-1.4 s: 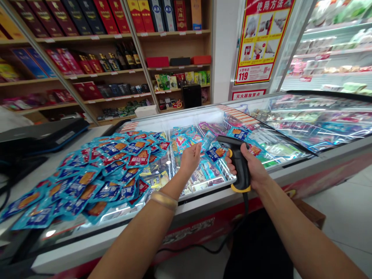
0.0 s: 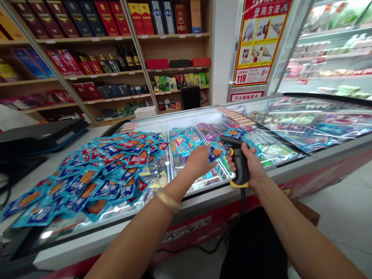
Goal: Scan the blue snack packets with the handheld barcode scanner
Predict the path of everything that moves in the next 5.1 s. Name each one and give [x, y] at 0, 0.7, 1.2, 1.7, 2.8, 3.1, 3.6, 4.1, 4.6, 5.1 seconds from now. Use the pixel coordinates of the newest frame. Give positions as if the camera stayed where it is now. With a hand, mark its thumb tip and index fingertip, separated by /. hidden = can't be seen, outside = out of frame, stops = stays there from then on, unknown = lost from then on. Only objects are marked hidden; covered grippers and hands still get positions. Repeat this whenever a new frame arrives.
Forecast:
black and yellow barcode scanner: [239, 159] [239, 160] [239, 159] [239, 161] [193, 172] [195, 170] [241, 158] [244, 158] [244, 160] [242, 162]
blue snack packet with navy label: [214, 153] [212, 153] [204, 143] [207, 142] [122, 144] hidden hidden hidden hidden hidden
blue snack packet with red label: [222, 146] [222, 146] [222, 146] [222, 146] [222, 146] [222, 146] [222, 146] [224, 145] [216, 140] [207, 134]
left hand: [216, 163]/[211, 147] [211, 161]/[208, 151] [200, 146]/[201, 144] [202, 143]/[203, 147] [128, 149]/[130, 142] [131, 153]/[132, 142] [211, 154]/[207, 138] [222, 153]/[219, 140] unknown
right hand: [240, 141]/[231, 152] [239, 142]/[230, 152] [242, 142]/[229, 151] [240, 142]/[231, 154] [192, 150]/[184, 165] [194, 150]/[186, 164] [242, 140]/[233, 151] [247, 142]/[236, 151] [246, 141]/[234, 152] [241, 144]/[230, 154]

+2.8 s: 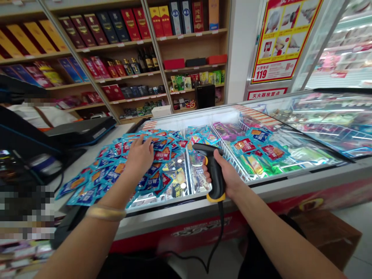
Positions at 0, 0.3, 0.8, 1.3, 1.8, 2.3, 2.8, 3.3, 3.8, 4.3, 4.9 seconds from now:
black and yellow barcode scanner: [214, 169] [216, 168] [266, 159] [269, 158] [270, 160] [267, 163] [265, 162] [234, 165] [240, 163] [276, 159] [277, 158]
blue snack packet with red label: [245, 145] [245, 145] [245, 145] [245, 144] [238, 139] [229, 132] [226, 131] [156, 125] hidden hidden hidden
left hand: [152, 144]/[152, 138] [154, 148]/[154, 138] [231, 153]/[226, 136] [242, 153]/[238, 139] unknown
right hand: [213, 148]/[205, 162] [215, 148]/[207, 161] [267, 140]/[256, 151] [273, 142]/[260, 151] [273, 141]/[258, 152] [266, 144]/[252, 153] [264, 142]/[253, 153] [233, 145]/[225, 157] [240, 144]/[232, 157] [281, 139]/[266, 151] [283, 138]/[267, 151]

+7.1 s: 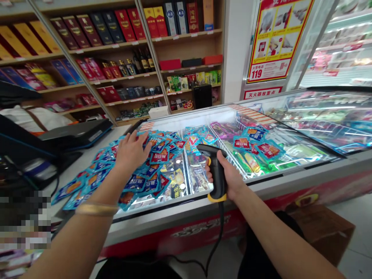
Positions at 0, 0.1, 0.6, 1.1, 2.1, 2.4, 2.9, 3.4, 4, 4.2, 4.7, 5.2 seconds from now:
black and yellow barcode scanner: [216, 169] [214, 170] [241, 161] [267, 154] [267, 155] [267, 156] [241, 161] [222, 165] [245, 160] [266, 156] [279, 155] [268, 157]
blue snack packet with red label: [242, 143] [242, 143] [245, 142] [247, 142] [239, 135] [239, 135] [194, 127] [194, 146] [194, 168] [175, 160] stops
blue snack packet with red label: [255, 149] [255, 149] [255, 149] [255, 149] [255, 149] [255, 149] [255, 149] [255, 149] [255, 149] [255, 149] [250, 145] [231, 138]
left hand: [150, 143]/[148, 133] [151, 147]/[146, 138] [191, 143]/[185, 128] [250, 148]/[242, 136] [232, 140]/[234, 142] [233, 140]/[235, 139] [188, 138]/[194, 126] [166, 156]/[161, 142] [200, 151]/[195, 135] [240, 156]/[234, 138] [239, 153]/[242, 149] [225, 142]/[224, 141]
right hand: [216, 150]/[208, 163] [214, 150]/[206, 163] [242, 142]/[234, 154] [275, 136]/[260, 148] [274, 137]/[259, 148] [273, 137]/[259, 149] [245, 143]/[235, 154] [224, 147]/[216, 159] [249, 142]/[238, 154] [272, 138]/[260, 150] [287, 137]/[271, 149] [269, 138]/[259, 151]

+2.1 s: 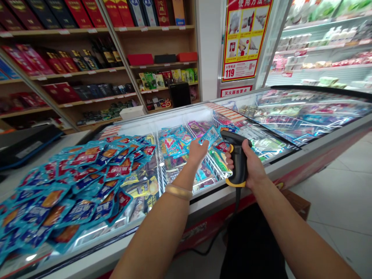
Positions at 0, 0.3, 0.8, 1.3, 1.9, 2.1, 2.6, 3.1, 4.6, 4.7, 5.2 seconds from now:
black and yellow barcode scanner: [238, 155] [238, 156] [213, 164] [194, 172] [217, 164] [237, 157] [249, 154] [239, 158] [199, 173] [205, 170] [269, 154]
blue snack packet with red label: [210, 137] [211, 137] [159, 132] [162, 154] [165, 178] [140, 172] stops
blue snack packet with red label: [223, 146] [223, 146] [223, 146] [223, 146] [223, 146] [223, 146] [221, 147] [203, 141] hidden hidden hidden
blue snack packet with red label: [236, 159] [236, 159] [236, 159] [236, 159] [236, 159] [236, 159] [236, 159] [236, 159] [236, 159] [236, 159] [252, 157]
left hand: [206, 142]/[209, 143] [207, 141]/[209, 140] [156, 144]/[163, 130] [131, 167]/[123, 151] [172, 157]/[166, 140] [214, 157]/[208, 140] [213, 154]/[217, 149] [199, 144]/[199, 142] [153, 171]/[155, 159] [162, 168]/[163, 154] [253, 167]/[244, 145]
right hand: [243, 136]/[230, 149] [242, 137]/[230, 149] [216, 145]/[207, 158] [194, 151]/[187, 166] [219, 143]/[210, 158] [241, 138]/[231, 151] [254, 136]/[241, 149] [238, 138]/[230, 152] [198, 153]/[190, 167] [205, 150]/[196, 164] [275, 136]/[261, 147]

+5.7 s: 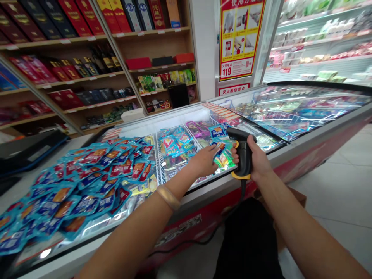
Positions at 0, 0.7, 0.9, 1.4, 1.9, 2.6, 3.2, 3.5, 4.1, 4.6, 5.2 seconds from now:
black and yellow barcode scanner: [243, 150] [211, 161] [206, 163] [205, 163] [186, 169] [232, 148] [234, 149] [231, 151] [231, 153] [202, 163] [193, 165]
blue snack packet with red label: [218, 147] [170, 149] [169, 147] [166, 148] [137, 166] [137, 166] [137, 166] [137, 166] [137, 166] hidden hidden
blue snack packet with navy label: [218, 132] [218, 132] [218, 132] [218, 132] [218, 132] [218, 132] [207, 143] [198, 137] [200, 138] [154, 140] [141, 153]
left hand: [215, 164]/[221, 147] [169, 146]/[172, 153] [170, 148]/[171, 154] [167, 146]/[174, 148] [146, 169]/[149, 162] [205, 151]/[199, 139] [203, 148]/[205, 146] [197, 141]/[199, 145] [198, 142]/[200, 148] [151, 152]/[160, 137] [145, 168]/[144, 154]
right hand: [247, 134]/[236, 145] [209, 142]/[202, 154] [203, 144]/[195, 155] [202, 144]/[195, 156] [182, 148]/[176, 163] [234, 131]/[224, 143] [238, 132]/[227, 142] [234, 134]/[223, 146] [231, 134]/[222, 147] [201, 143]/[194, 157] [190, 147]/[185, 160]

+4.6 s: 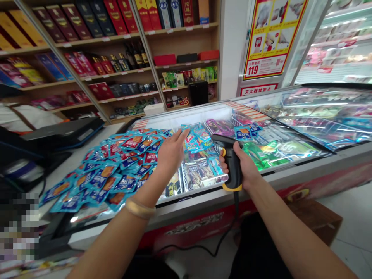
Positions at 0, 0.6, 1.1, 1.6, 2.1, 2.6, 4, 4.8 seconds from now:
black and yellow barcode scanner: [232, 160] [222, 161] [271, 141] [275, 138] [252, 147] [245, 153] [221, 151] [230, 141]
blue snack packet with navy label: [186, 132] [172, 143] [160, 152] [160, 152] [160, 152] [160, 152] hidden hidden
blue snack packet with navy label: [243, 133] [243, 133] [243, 133] [247, 133] [228, 149] [209, 143] [183, 129] [154, 148]
blue snack packet with navy label: [255, 129] [255, 129] [255, 129] [262, 131] [242, 146] [235, 148] stops
left hand: [180, 144]/[188, 130] [172, 158]/[171, 145] [238, 140]/[231, 125] [255, 135]/[256, 127] [230, 158]/[240, 147] [206, 146]/[208, 144] [186, 136]/[186, 126] [192, 146]/[189, 131]
right hand: [233, 140]/[224, 153] [221, 142]/[214, 154] [278, 126]/[264, 134] [287, 123]/[271, 132] [261, 132]/[249, 139] [248, 136]/[238, 147] [223, 131]/[214, 144] [234, 123]/[223, 136]

